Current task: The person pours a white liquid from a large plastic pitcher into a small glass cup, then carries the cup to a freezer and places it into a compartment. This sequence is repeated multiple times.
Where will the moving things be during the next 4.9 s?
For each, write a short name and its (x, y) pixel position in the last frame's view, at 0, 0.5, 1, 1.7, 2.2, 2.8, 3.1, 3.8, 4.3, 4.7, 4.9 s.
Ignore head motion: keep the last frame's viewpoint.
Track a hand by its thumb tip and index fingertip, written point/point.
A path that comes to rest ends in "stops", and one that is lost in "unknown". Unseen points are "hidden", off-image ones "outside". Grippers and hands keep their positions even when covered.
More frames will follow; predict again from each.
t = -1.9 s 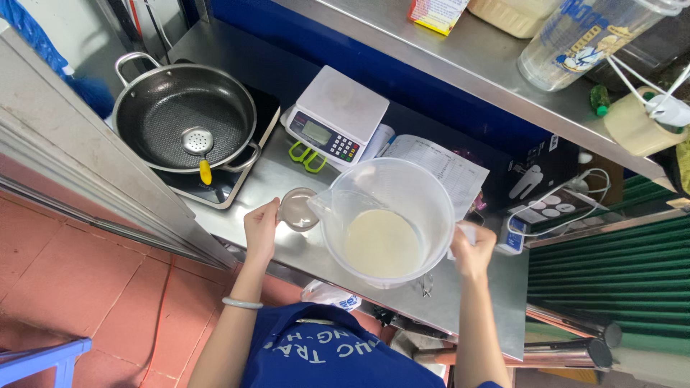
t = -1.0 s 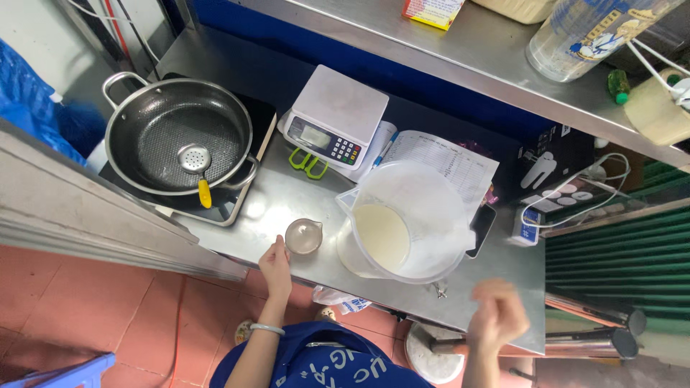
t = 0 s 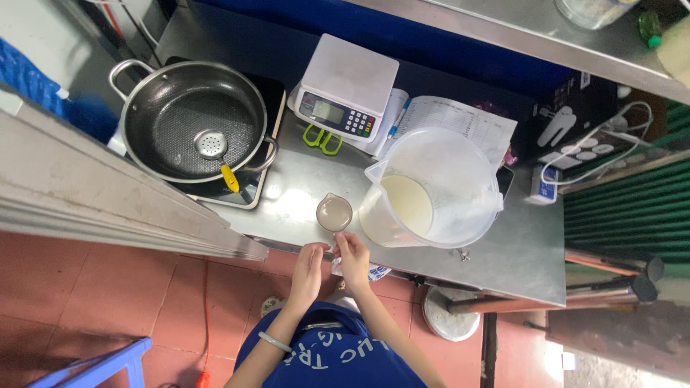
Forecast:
small glass measuring cup: (334, 213) (317, 269) outside (18, 387) outside outside outside hidden hidden hidden hidden
left hand: (319, 249)/(326, 248) (286, 298)/(298, 295) outside/(253, 381) outside outside outside outside outside outside outside outside
right hand: (340, 237)/(335, 238) (344, 281)/(339, 285) (298, 386)/(297, 387) (64, 370)/(70, 379) outside outside (3, 87)/(3, 96) (64, 48)/(76, 49) (91, 22)/(106, 23) (92, 2)/outside outside

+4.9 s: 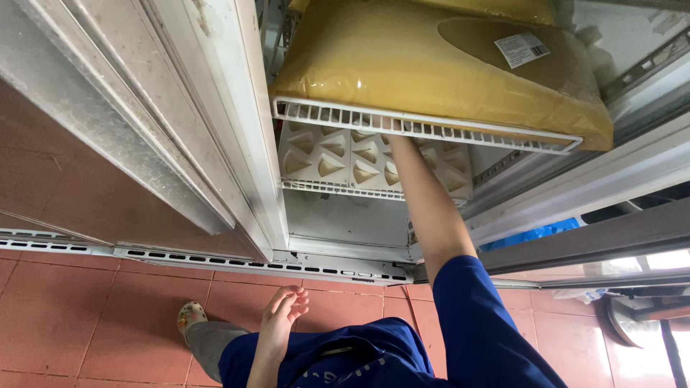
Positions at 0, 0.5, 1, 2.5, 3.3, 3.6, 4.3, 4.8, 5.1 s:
right hand: (378, 88)/(380, 83) (380, 81)/(385, 75) (379, 79)/(385, 72) (369, 93)/(383, 75) (360, 94)/(374, 78) (356, 94)/(370, 78) (366, 97)/(379, 81) (402, 86)/(414, 72) (402, 87)/(414, 74)

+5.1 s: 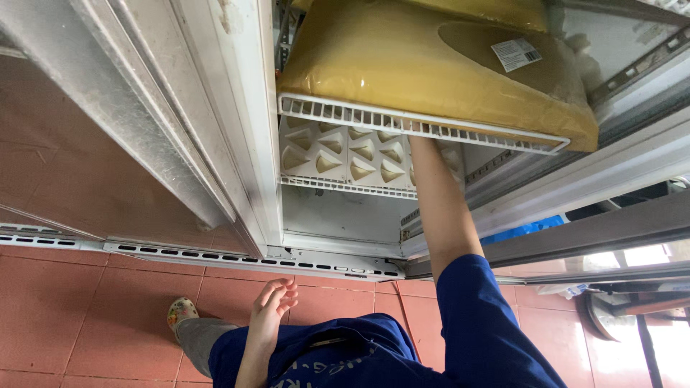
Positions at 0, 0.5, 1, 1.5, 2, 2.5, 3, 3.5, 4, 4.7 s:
left hand: (281, 286)/(291, 283) (281, 284)/(292, 282) (281, 283)/(292, 281) (281, 282)/(291, 280) (280, 281)/(290, 279) (275, 275)/(287, 275) (272, 277)/(284, 277) (271, 272)/(282, 273) stops

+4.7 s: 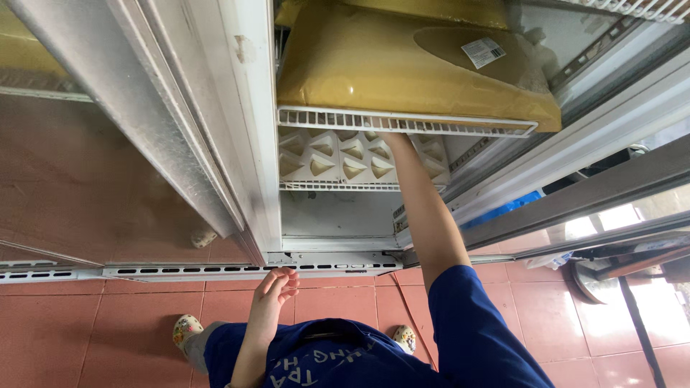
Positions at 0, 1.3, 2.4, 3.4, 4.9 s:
small glass measuring cup: hidden (324, 140) (323, 140) hidden (548, 237)
left hand: (284, 275)/(294, 276) (283, 276)/(294, 278) (283, 276)/(293, 275) (282, 274)/(292, 272) (365, 279)/(369, 279)
right hand: (364, 99)/(375, 84) (322, 107)/(325, 99) (317, 109)/(324, 99) (297, 123)/(288, 108) (439, 267)/(429, 276)

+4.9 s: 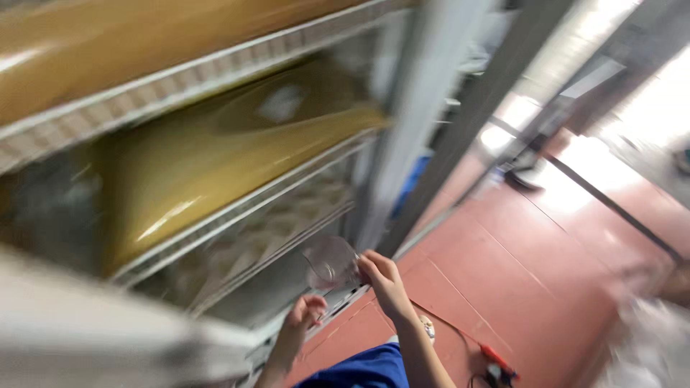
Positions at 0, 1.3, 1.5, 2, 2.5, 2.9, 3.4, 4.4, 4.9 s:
small glass measuring cup: (331, 264) (606, 33) (589, 19) outside stops
thin-framed eyeglasses: hidden (554, 71) (554, 71) (554, 71) (583, 73) (584, 48) (675, 43) hidden hidden
left hand: (316, 303)/(322, 299) (494, 169)/(496, 171) (478, 162)/(479, 160) (510, 137)/(512, 138) (591, 43)/(585, 40) (608, 22)/(600, 21) outside unknown
right hand: (362, 259)/(359, 271) (512, 121)/(507, 125) (501, 117)/(493, 121) (512, 72)/(511, 71) (589, 46)/(594, 62) (628, 15)/(619, 17) outside outside outside

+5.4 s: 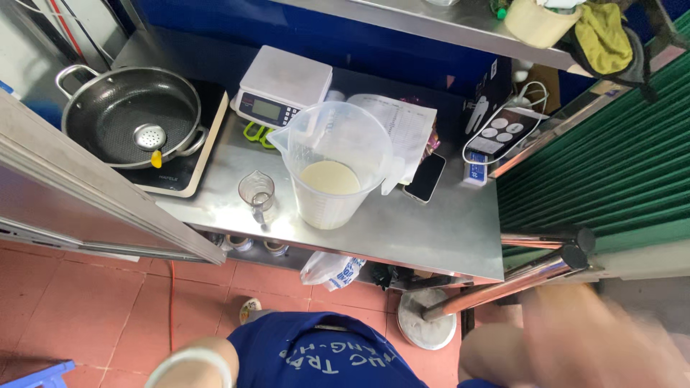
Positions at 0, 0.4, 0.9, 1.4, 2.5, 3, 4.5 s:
large clear plastic pitcher: (334, 162) (334, 162) (293, 129) (173, 99) (76, 56) (42, 46) (151, 93)
small glass measuring cup: (257, 192) (257, 192) (229, 153) (223, 152) (213, 148) (196, 143) (194, 144)
right hand: (527, 241)/(521, 210) (418, 159)/(401, 157) (436, 167)/(423, 175) (392, 152)/(402, 173) (367, 134)/(391, 156) (362, 128)/(388, 151) (390, 138)/(404, 164)

